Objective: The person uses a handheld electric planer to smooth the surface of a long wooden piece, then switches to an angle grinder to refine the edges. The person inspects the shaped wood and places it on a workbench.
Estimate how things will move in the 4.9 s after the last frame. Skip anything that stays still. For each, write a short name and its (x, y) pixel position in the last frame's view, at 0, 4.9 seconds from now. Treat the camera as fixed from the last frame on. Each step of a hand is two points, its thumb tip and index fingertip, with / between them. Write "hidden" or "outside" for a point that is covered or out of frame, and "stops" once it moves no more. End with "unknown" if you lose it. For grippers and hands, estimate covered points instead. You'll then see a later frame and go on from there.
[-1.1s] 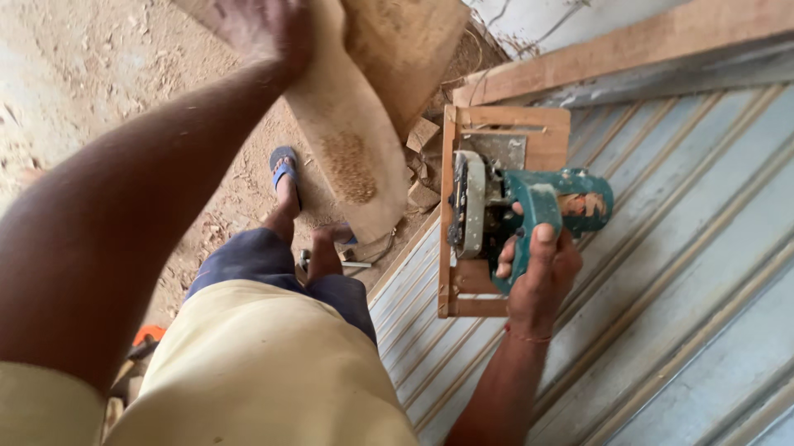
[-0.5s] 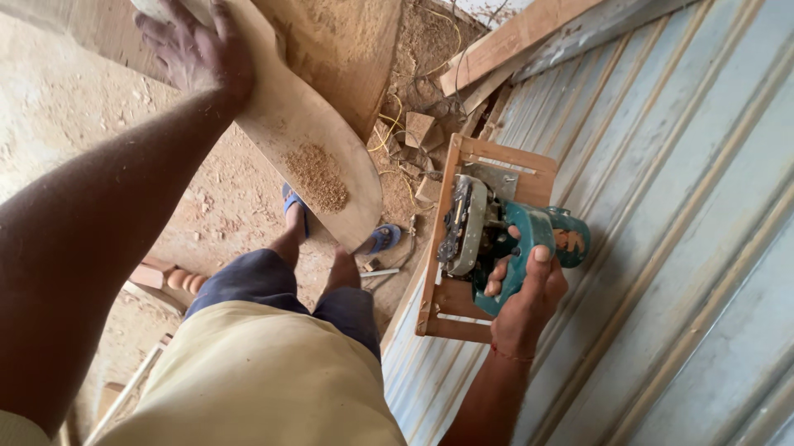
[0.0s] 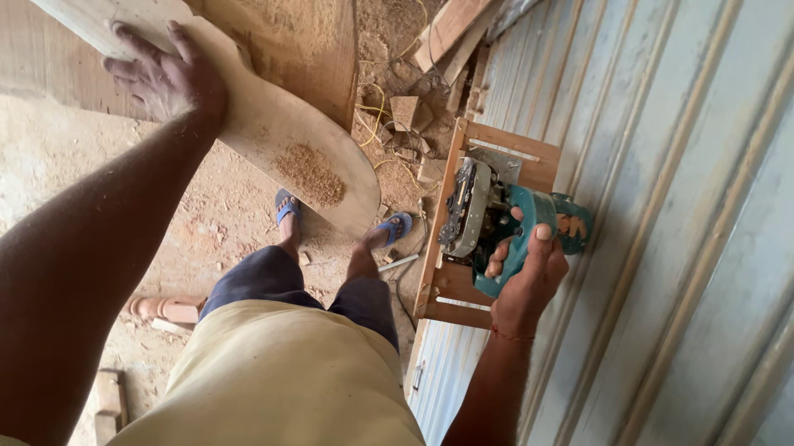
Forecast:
long carved wooden plank: (130, 25) (153, 33)
teal power saw with wooden base: (502, 225) (438, 213)
left hand: (174, 24)/(111, 27) (205, 8)/outside
right hand: (549, 226)/(518, 213) (471, 232)/(456, 208)

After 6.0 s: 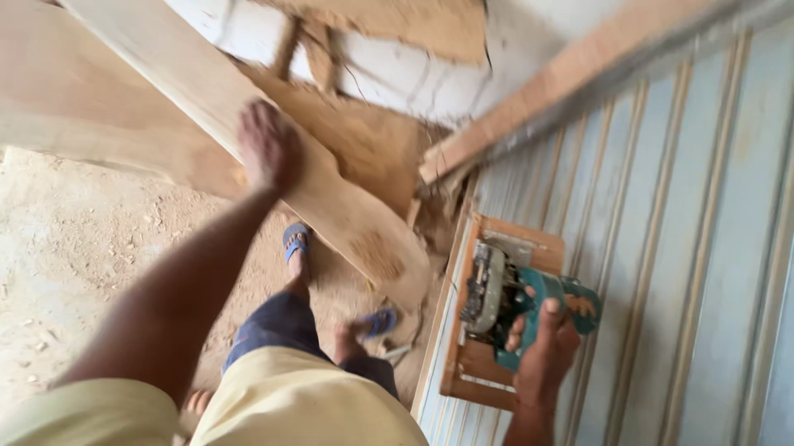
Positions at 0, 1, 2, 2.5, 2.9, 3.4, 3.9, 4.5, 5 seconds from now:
long carved wooden plank: (230, 105) (253, 120) (181, 114) (165, 119) (180, 121) (169, 140) (167, 175) (169, 118) (170, 102)
teal power saw with wooden base: (519, 307) (366, 26) (381, 45) stops
left hand: (288, 128)/(270, 108) (195, 132)/(243, 53) (176, 167)/(187, 173) (202, 129)/(227, 139) (217, 134)/(231, 147) (192, 157)/(212, 162) (205, 204)/(214, 204) (222, 118)/(221, 150) (245, 172)/(254, 189)
right hand: (553, 299)/(531, 291) (375, 18)/(386, 36) (437, 242)/(462, 227) (433, 235)/(462, 212) (460, 231)/(475, 209) (466, 233)/(453, 230) (449, 264)/(458, 241) (449, 228)/(461, 199) (413, 257)/(431, 238)

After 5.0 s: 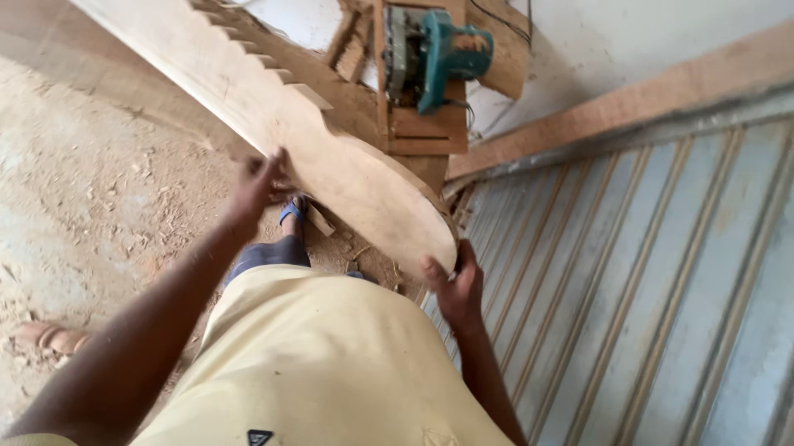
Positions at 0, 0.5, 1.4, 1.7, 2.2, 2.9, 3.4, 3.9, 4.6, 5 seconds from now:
long carved wooden plank: (230, 77) (247, 107) (207, 105) (214, 113) (239, 94) (225, 85) (283, 130) (287, 125) (268, 118) (206, 66)
left hand: (278, 152)/(280, 168) (326, 210)/(328, 213) (340, 296)/(343, 285) (348, 298)/(353, 286) (324, 290)/(327, 284) (279, 267)/(280, 262) (249, 197)/(253, 198) (230, 157)/(236, 156) (226, 148)/(230, 144) (230, 124)/(226, 33)
right hand: (424, 259)/(439, 245) (414, 280)/(408, 256) (384, 257)/(358, 256) (366, 283)/(364, 260) (431, 231)/(448, 190) (428, 230)/(444, 210) (410, 223)/(415, 220) (449, 247)/(461, 254) (447, 232)/(456, 240) (423, 222)/(452, 213)

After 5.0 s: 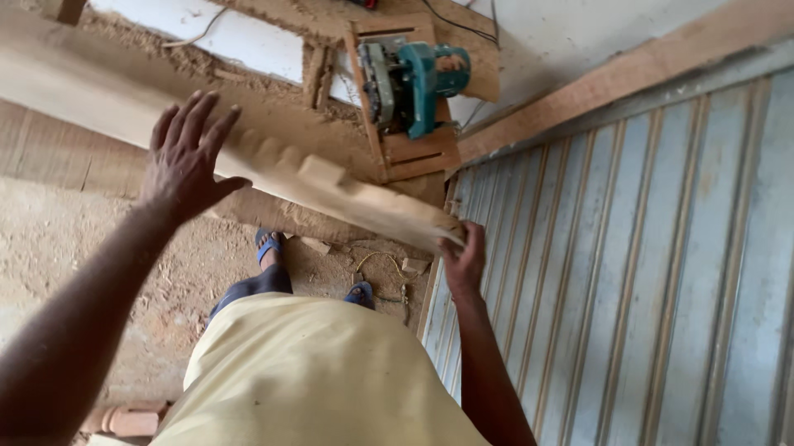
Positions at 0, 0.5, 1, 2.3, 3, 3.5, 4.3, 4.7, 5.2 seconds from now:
long carved wooden plank: (217, 142) (162, 133) (156, 138) (157, 154) (157, 154) (157, 154) (157, 154) (162, 152) (167, 148)
red and black angle grinder: outside outside outside (490, 298) (471, 324) (449, 317) (437, 298) (431, 303) (441, 304)
left hand: (245, 186)/(229, 109) (223, 169)/(219, 143) (229, 169)/(224, 153) (472, 379)/(463, 324) (392, 366)/(381, 343) (368, 341)/(367, 331) (387, 373)/(400, 360) (295, 211)/(307, 155) (296, 193)/(289, 173)
right hand: (437, 234)/(459, 218) (436, 134)/(448, 133) outside (493, 326)/(469, 293) (460, 310)/(457, 312) (432, 304)/(433, 306) (414, 298)/(415, 297) (413, 313)/(416, 305) (421, 314)/(428, 298)

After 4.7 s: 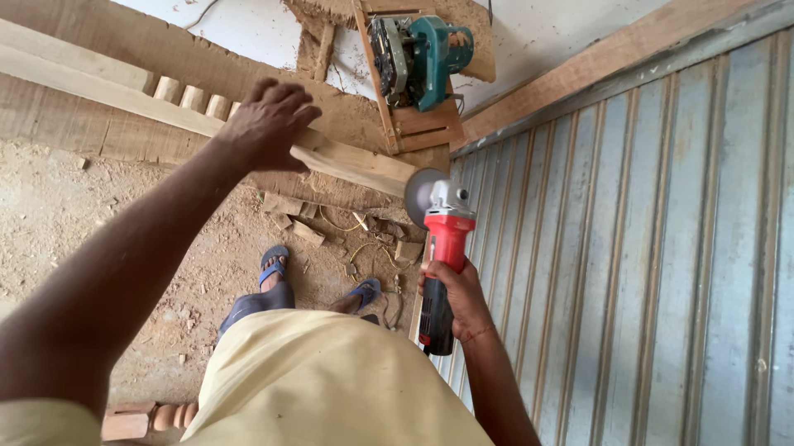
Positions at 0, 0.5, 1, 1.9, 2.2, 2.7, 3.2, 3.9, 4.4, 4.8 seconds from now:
long carved wooden plank: (180, 103) (180, 104) (179, 105) (250, 126) (237, 125) (235, 125) (237, 127) (231, 125) (220, 122) (218, 124)
red and black angle grinder: (445, 256) (454, 257) (458, 264) (502, 296) (493, 272) (517, 278) (496, 265) (486, 263) (497, 284) (497, 281)
left hand: (307, 173)/(319, 116) (306, 158)/(298, 139) (306, 158)/(299, 138) (358, 181)/(355, 157) (346, 179)/(341, 156) (345, 179)/(338, 153) (349, 181)/(339, 155) (344, 179)/(338, 153) (334, 180)/(325, 152) (334, 183)/(325, 153)
right hand: (430, 264)/(431, 259) (437, 266)/(441, 254) (440, 274)/(444, 262) (490, 300)/(485, 298) (479, 285)/(476, 270) (507, 283)/(501, 279) (485, 277)/(482, 264) (473, 278)/(471, 261) (489, 293)/(482, 283) (492, 284)/(482, 284)

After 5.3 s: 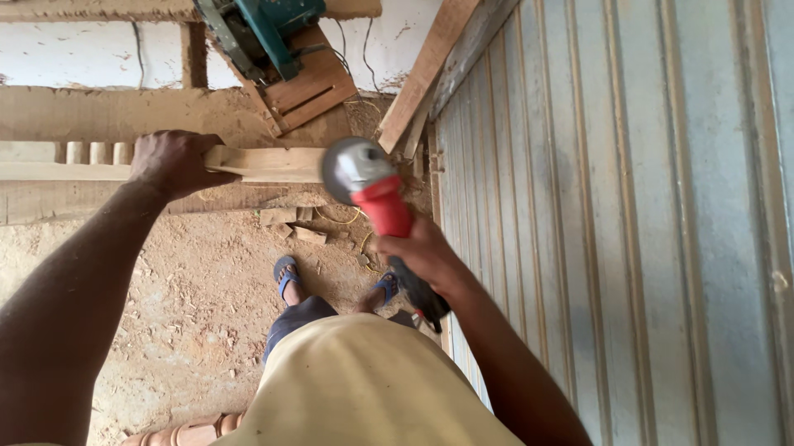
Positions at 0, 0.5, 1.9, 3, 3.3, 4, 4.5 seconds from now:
red and black angle grinder: (395, 225) (424, 236) (432, 243) (442, 241) (426, 226) (431, 239) (428, 234)
right hand: (375, 247)/(381, 220) (409, 248)/(408, 240) (426, 247)/(418, 249) (436, 246)/(428, 247) (417, 237)/(414, 233) (428, 248)/(416, 253) (428, 245)/(415, 248)

